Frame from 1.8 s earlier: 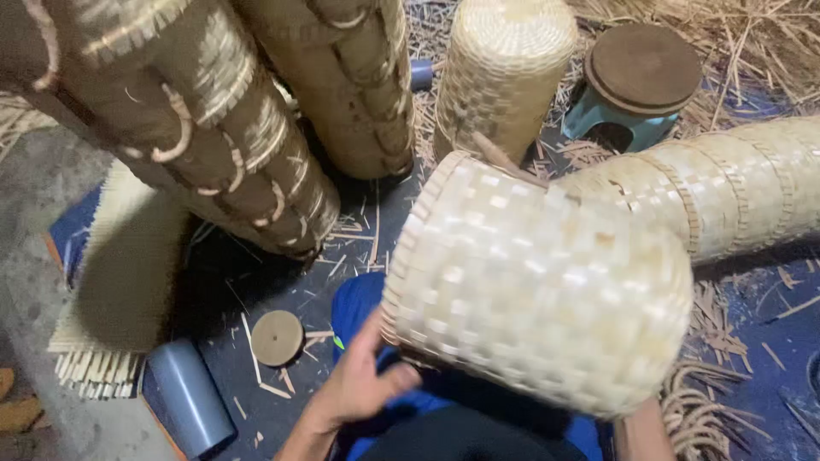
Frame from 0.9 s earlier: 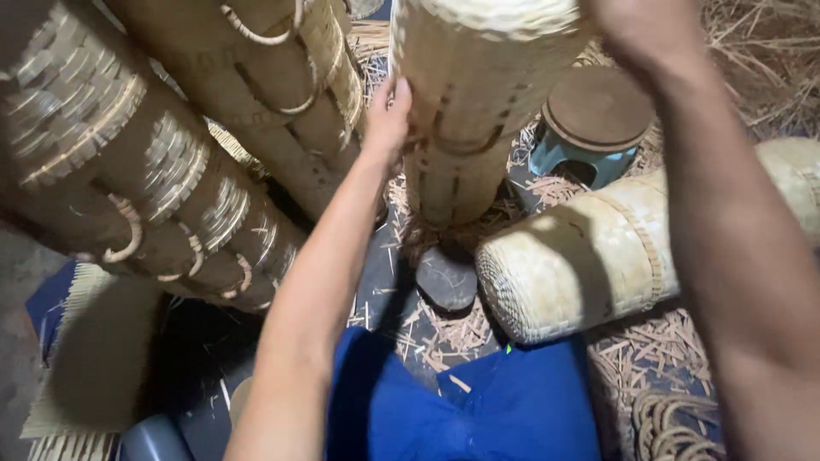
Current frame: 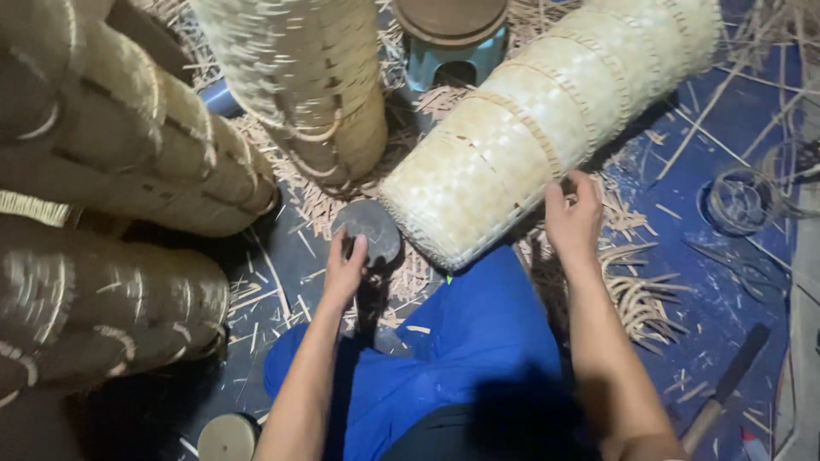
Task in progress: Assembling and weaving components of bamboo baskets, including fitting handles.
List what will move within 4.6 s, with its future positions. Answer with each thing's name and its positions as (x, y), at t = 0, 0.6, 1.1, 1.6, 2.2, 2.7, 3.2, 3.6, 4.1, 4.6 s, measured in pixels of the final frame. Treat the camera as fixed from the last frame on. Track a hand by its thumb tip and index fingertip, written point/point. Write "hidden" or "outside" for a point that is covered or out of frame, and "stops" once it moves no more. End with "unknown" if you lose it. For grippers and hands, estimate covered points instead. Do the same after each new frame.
long stack of nested woven baskets: (609, 64) (675, 78) (660, 103) (676, 114) (661, 150) (621, 167) (580, 154) (570, 146) hidden hidden
woven bamboo basket with slotted weave: (468, 183) (545, 205) (529, 244) (522, 255) (445, 353) (465, 394) (498, 350) (475, 288) (460, 271) (445, 309)
plain woven bamboo basket: (528, 118) (588, 110) (570, 143) (566, 157) (520, 222) (508, 266) (534, 260) (523, 237) (506, 215) (502, 235)
left hand: (361, 239)/(344, 227) (414, 210)/(401, 190) (384, 244)/(415, 236) (363, 247)/(405, 231) (245, 343)/(300, 342) (434, 249)/(416, 221) (460, 273)/(424, 215) (434, 265)/(411, 210) (417, 249)/(399, 207) (436, 260)/(405, 207)
right hand: (552, 181)/(565, 168) (567, 198)/(602, 176) (549, 215)/(586, 189) (531, 212)/(568, 191) (502, 307)/(527, 261) (573, 259)/(575, 236) (649, 97)/(670, 108) (652, 104)/(665, 116) unknown

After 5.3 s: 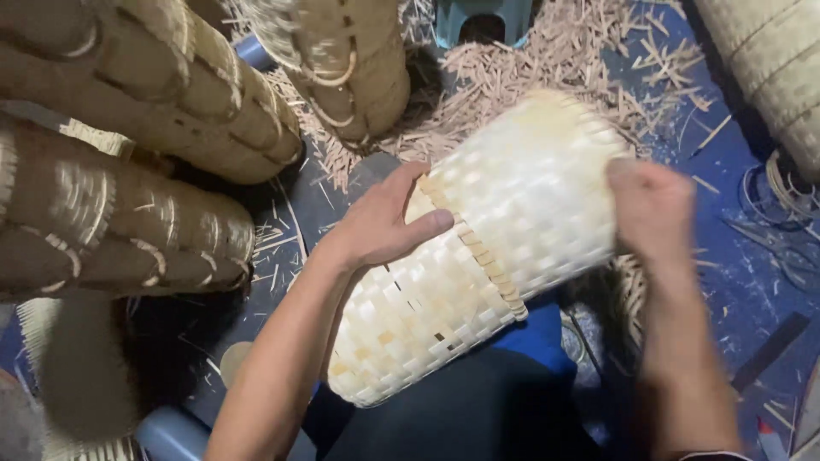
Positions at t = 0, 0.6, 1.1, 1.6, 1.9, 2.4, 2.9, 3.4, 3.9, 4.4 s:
woven bamboo basket with slotted weave: (416, 301) (405, 272) (474, 276) (441, 293) (415, 269) (418, 264) (431, 257) (428, 257) (432, 259) (437, 265)
plain woven bamboo basket: (532, 195) (510, 141) stops
left hand: (445, 216)/(422, 161) (388, 186)/(373, 146) (422, 312)/(409, 286) (378, 331)/(400, 285) (372, 313)/(393, 267) (381, 315)/(407, 273) (382, 311)/(404, 278) (383, 317)/(405, 281) (388, 331)/(413, 292) (383, 315)/(407, 275)
right hand: (617, 162)/(613, 175) (497, 271)/(489, 262) (488, 283)/(473, 234) (489, 290)/(481, 226) (451, 313)/(449, 221) (447, 314)/(455, 219) (461, 348)/(450, 305) (461, 350)/(446, 307) (463, 357)/(446, 320) (456, 340)/(443, 299)

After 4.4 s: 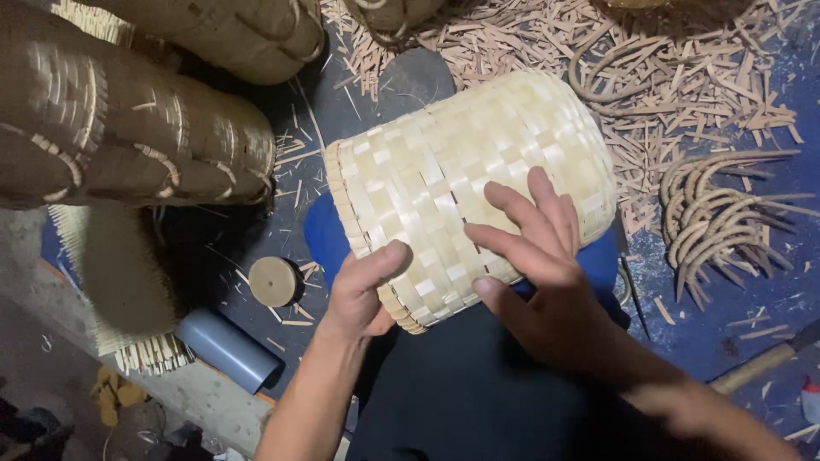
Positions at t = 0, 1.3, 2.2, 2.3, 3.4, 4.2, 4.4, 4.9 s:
woven bamboo basket with slotted weave: (470, 195) (460, 189) (483, 175) (482, 183) (476, 178) (476, 169) (475, 169) (483, 184)
left hand: (399, 249)/(431, 203) (440, 304)/(455, 258) (397, 256)/(429, 191) (401, 253)/(434, 192) (408, 235)/(452, 199) (366, 196)/(424, 167) (364, 202)/(424, 172) (384, 214)/(444, 185)
right hand: (482, 285)/(472, 237) (555, 207)/(603, 121) (582, 194)/(621, 124) (574, 210)/(625, 126) (502, 243)/(571, 119) (495, 268)/(492, 225) (500, 268)/(495, 222) (506, 247)/(539, 183)

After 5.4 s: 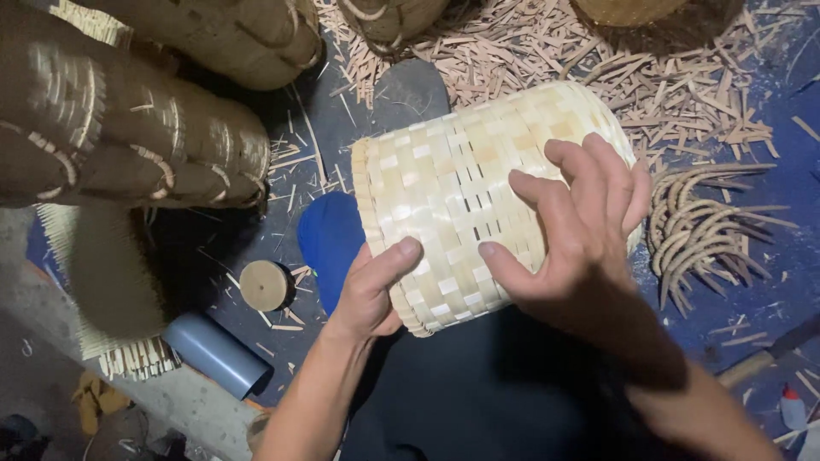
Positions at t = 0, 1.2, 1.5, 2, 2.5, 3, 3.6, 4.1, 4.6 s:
woven bamboo basket with slotted weave: (489, 202) (485, 180) (488, 181) (483, 178) (483, 180) (490, 184) (503, 189) (503, 191) (499, 196)
left hand: (411, 243)/(444, 201) (432, 250)/(456, 212) (439, 252)/(459, 213) (437, 251)/(454, 213) (439, 254)/(455, 217) (442, 259)/(461, 219) (442, 261)/(479, 225) (446, 256)/(474, 223) (439, 254)/(476, 217)
right hand: (488, 256)/(521, 184) (501, 278)/(495, 241) (499, 285)/(493, 250) (504, 285)/(505, 240) (506, 283)/(504, 243) (503, 282)/(500, 250) (512, 285)/(504, 241) (521, 282)/(508, 242) (509, 251)/(555, 141)

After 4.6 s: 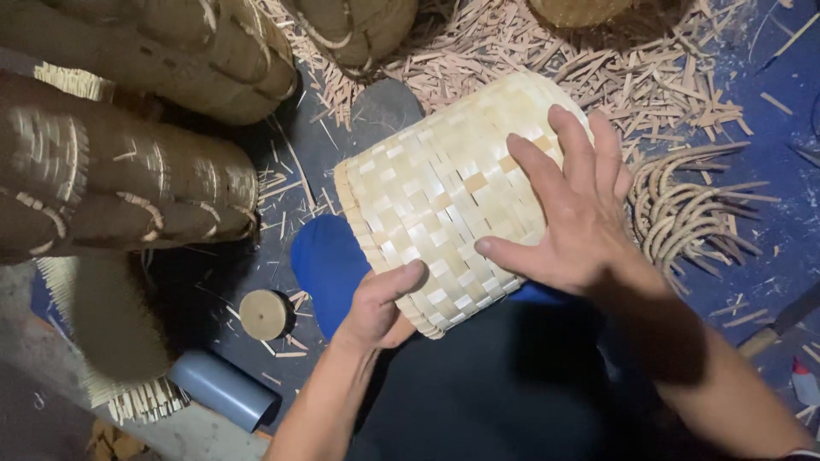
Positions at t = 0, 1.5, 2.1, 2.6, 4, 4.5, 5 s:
woven bamboo basket with slotted weave: (471, 201) (449, 200) (448, 196) (449, 198) (453, 198) (466, 194) (465, 192)
left hand: (417, 264)/(453, 223) (406, 269)/(435, 214) (402, 267)/(436, 216) (394, 270)/(439, 221) (424, 269)/(439, 217) (429, 269)/(443, 222) (432, 270)/(444, 224)
right hand: (488, 253)/(519, 142) (482, 260)/(495, 131) (490, 243)/(494, 131) (488, 241)/(491, 133) (482, 243)/(507, 134) (492, 281)/(478, 245) (487, 287)/(473, 256)

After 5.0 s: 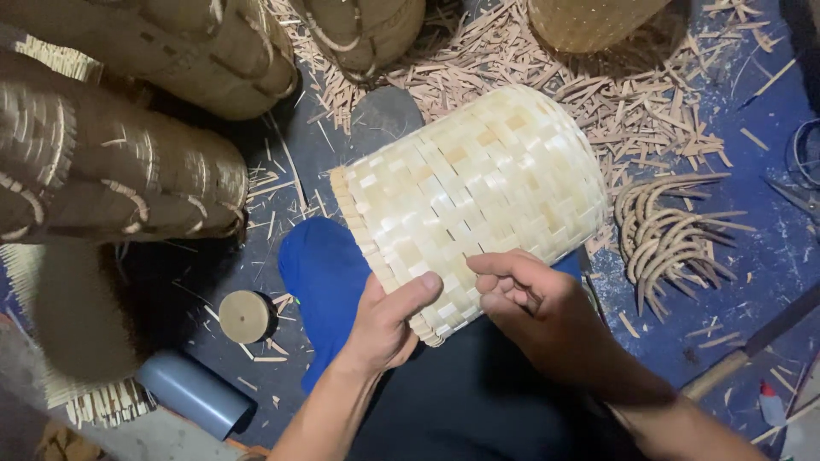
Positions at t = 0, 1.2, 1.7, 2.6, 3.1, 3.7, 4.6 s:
woven bamboo basket with slotted weave: (468, 207) (460, 202) (500, 208) (488, 223) (497, 222) (474, 220) (465, 216)
left hand: (434, 281)/(445, 237) (436, 280)/(449, 236) (451, 318)/(461, 255) (406, 258)/(462, 228) (435, 275)/(459, 220) (419, 269)/(447, 217) (415, 253)/(433, 219)
right hand: (485, 301)/(471, 271) (495, 284)/(477, 258) (549, 229)/(598, 148) (513, 278)/(570, 157) (517, 250)/(584, 159) (492, 269)/(564, 150) (475, 275)/(526, 151)

